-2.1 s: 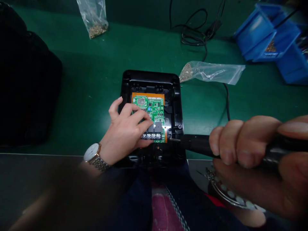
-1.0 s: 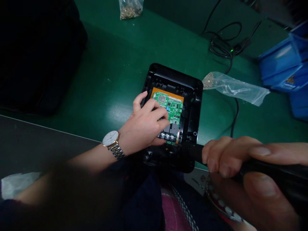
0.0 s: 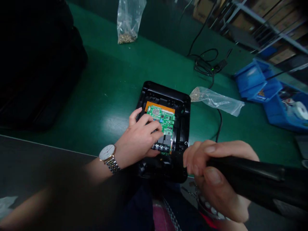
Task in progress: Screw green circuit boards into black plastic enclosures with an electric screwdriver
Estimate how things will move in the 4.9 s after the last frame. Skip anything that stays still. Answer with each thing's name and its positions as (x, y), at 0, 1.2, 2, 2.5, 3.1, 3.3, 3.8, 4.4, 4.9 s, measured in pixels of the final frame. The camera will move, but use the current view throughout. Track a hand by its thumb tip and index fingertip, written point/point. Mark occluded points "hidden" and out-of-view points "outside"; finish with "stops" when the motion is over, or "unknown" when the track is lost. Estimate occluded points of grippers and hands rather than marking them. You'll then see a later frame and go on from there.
black electric screwdriver: hidden (295, 93) hidden (284, 109) (258, 100) (252, 97) (232, 87) (200, 50) (178, 57)
left hand: (156, 151)/(161, 136) (164, 147)/(170, 128) (158, 130)/(153, 129) (160, 135)/(151, 131) (156, 131)/(149, 127) (156, 129)/(149, 126) (156, 128)/(149, 109) (154, 128)/(146, 105) (155, 126)/(146, 105)

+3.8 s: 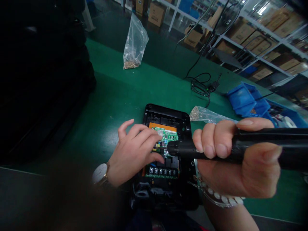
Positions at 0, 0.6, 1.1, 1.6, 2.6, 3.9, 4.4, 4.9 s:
black electric screwdriver: (245, 146) (211, 106) (190, 104) (188, 107) (189, 106) (174, 101) (173, 100) (261, 109)
left hand: (165, 156)/(157, 136) (161, 151)/(152, 128) (161, 150)/(152, 128) (160, 140)/(153, 122) (157, 138)/(152, 121) (159, 141)/(153, 127) stops
right hand: (276, 147)/(252, 131) (220, 93)/(217, 87) (188, 96)/(188, 91) (190, 94)/(191, 90) (175, 84)/(183, 76) (159, 97)/(166, 96) (156, 101)/(162, 99) (283, 90)/(282, 87)

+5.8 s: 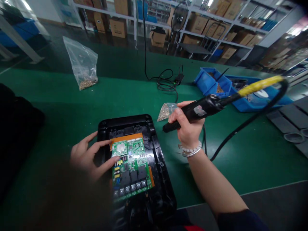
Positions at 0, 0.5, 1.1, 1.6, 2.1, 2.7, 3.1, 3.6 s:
black electric screwdriver: (196, 111) hidden (166, 141) (153, 138) (163, 136) (156, 128) (157, 113) (154, 112)
left hand: (113, 155)/(109, 142) (131, 162)/(129, 154) (123, 161)/(128, 161) (130, 158)/(126, 157) (128, 157)/(126, 157) (132, 162)/(112, 130) (122, 156)/(108, 136) (123, 156)/(110, 137)

